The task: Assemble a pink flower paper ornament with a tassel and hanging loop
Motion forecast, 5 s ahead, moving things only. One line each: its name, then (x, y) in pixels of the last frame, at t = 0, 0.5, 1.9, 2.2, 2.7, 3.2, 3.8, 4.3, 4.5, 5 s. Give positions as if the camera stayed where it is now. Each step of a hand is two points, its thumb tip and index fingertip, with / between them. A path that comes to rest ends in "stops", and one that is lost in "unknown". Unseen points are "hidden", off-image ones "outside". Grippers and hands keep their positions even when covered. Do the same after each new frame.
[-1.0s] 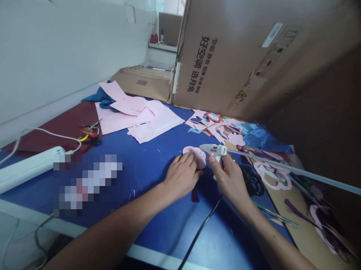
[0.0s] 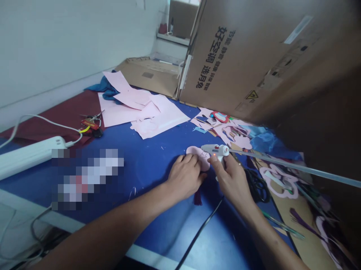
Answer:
white hot glue gun: (218, 151) (227, 153) (209, 152) (209, 151) (209, 151) (209, 151) (209, 151) (211, 152) stops
left hand: (207, 174)/(201, 166) (188, 160)/(195, 158) (191, 169)/(193, 171) stops
right hand: (211, 155)/(213, 162) (219, 158)/(216, 161) (204, 156)/(209, 166) (204, 156)/(208, 165) (204, 155)/(207, 164) (204, 155)/(208, 164) (205, 156)/(210, 166) stops

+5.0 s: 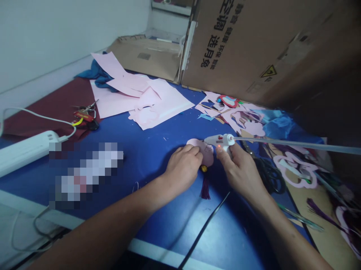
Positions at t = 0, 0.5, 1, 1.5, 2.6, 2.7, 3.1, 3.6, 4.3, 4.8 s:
white hot glue gun: (222, 141) (219, 142) (217, 141) (222, 142) (182, 127) (180, 130) (166, 147) (168, 146) (183, 140) (183, 140)
orange cord loop: hidden hidden hidden hidden (242, 148) (242, 148) (229, 141) (226, 143) (222, 140) (208, 135)
left hand: (196, 161)/(199, 164) (195, 161)/(200, 163) (195, 161)/(199, 163) (195, 161)/(199, 163) (176, 153)/(173, 152) (171, 153)/(168, 153) (148, 153)/(149, 152) (151, 149)/(155, 145) (215, 135)/(218, 139) (202, 134)/(204, 135)
right hand: (217, 146)/(219, 154) (214, 147)/(217, 156) (213, 145)/(214, 153) (218, 147)/(220, 157) (205, 166)/(197, 153) (212, 167)/(202, 156) (234, 139)/(229, 135) (227, 140)/(224, 143) (222, 134)/(218, 134) (206, 133)/(203, 131)

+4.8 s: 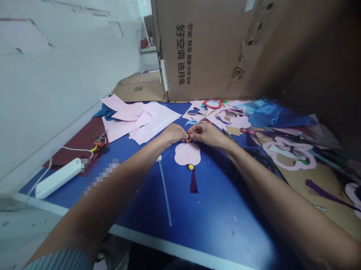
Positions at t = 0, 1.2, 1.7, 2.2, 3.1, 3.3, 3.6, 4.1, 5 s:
right hand: (190, 137)/(188, 136) (190, 139)/(187, 141) (191, 139)/(187, 141) (190, 139)/(186, 140) (189, 139)/(186, 140) (190, 139)/(186, 140) (189, 139)/(186, 141) (195, 139)/(188, 142) (197, 143)/(187, 146)

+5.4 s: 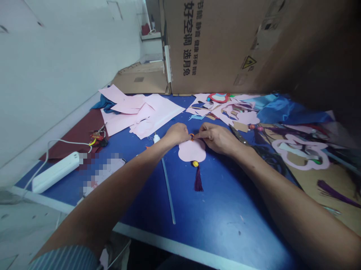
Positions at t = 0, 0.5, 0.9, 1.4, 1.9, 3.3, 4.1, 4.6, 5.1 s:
pink paper flower with tassel: (192, 151) (192, 151) (192, 151) (192, 151) (192, 151) (193, 149) (196, 132) (200, 126) (197, 126)
orange cord loop: (192, 137) (192, 136) (191, 136) (191, 136) (191, 136) (192, 132) (194, 115) (201, 110) (199, 110)
left hand: (189, 139)/(188, 138) (189, 139)/(188, 138) (186, 137)/(188, 137) (181, 141)/(183, 140) (180, 131)/(183, 132) (187, 139)/(188, 132) (190, 120)/(188, 121) (202, 115)/(197, 115) (201, 114)/(196, 117)
right hand: (203, 136)/(192, 140) (203, 137)/(192, 140) (203, 132)/(195, 133) (203, 133)/(196, 130) (203, 122)/(206, 126) (195, 132)/(188, 124) (199, 118)/(197, 109) (201, 112)/(201, 103) (199, 113)/(199, 105)

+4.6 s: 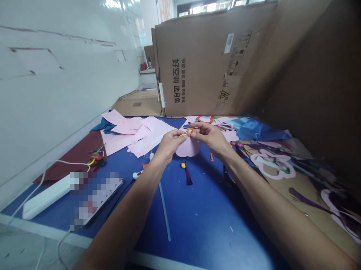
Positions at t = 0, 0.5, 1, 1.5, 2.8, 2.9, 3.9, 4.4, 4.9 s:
orange cord loop: (189, 133) (188, 132) (187, 131) (185, 131) (187, 135) (186, 135) (183, 125) (185, 129) (188, 126)
left hand: (190, 137)/(187, 136) (190, 136)/(186, 138) (187, 135)/(185, 137) (187, 134)/(186, 135) (189, 138)/(187, 139) (188, 139)/(185, 141) (181, 128)/(181, 131) (190, 137)/(187, 137) (185, 133)/(183, 134)
right hand: (189, 135)/(189, 127) (188, 135)/(188, 128) (190, 134)/(188, 133) (190, 133)/(191, 135) (188, 136)/(190, 139) (188, 136)/(190, 139) (195, 131)/(194, 129) (190, 138)/(191, 138) (191, 133)/(192, 132)

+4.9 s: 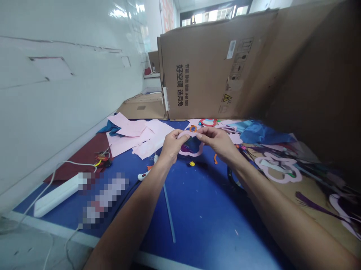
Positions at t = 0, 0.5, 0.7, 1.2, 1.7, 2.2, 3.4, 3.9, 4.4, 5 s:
left hand: (190, 135)/(187, 136) (195, 137)/(192, 136) (196, 137)/(193, 136) (196, 137)/(193, 138) (196, 138)/(193, 138) (196, 137)/(193, 138) (197, 138)/(192, 136) (196, 141)/(194, 137) stops

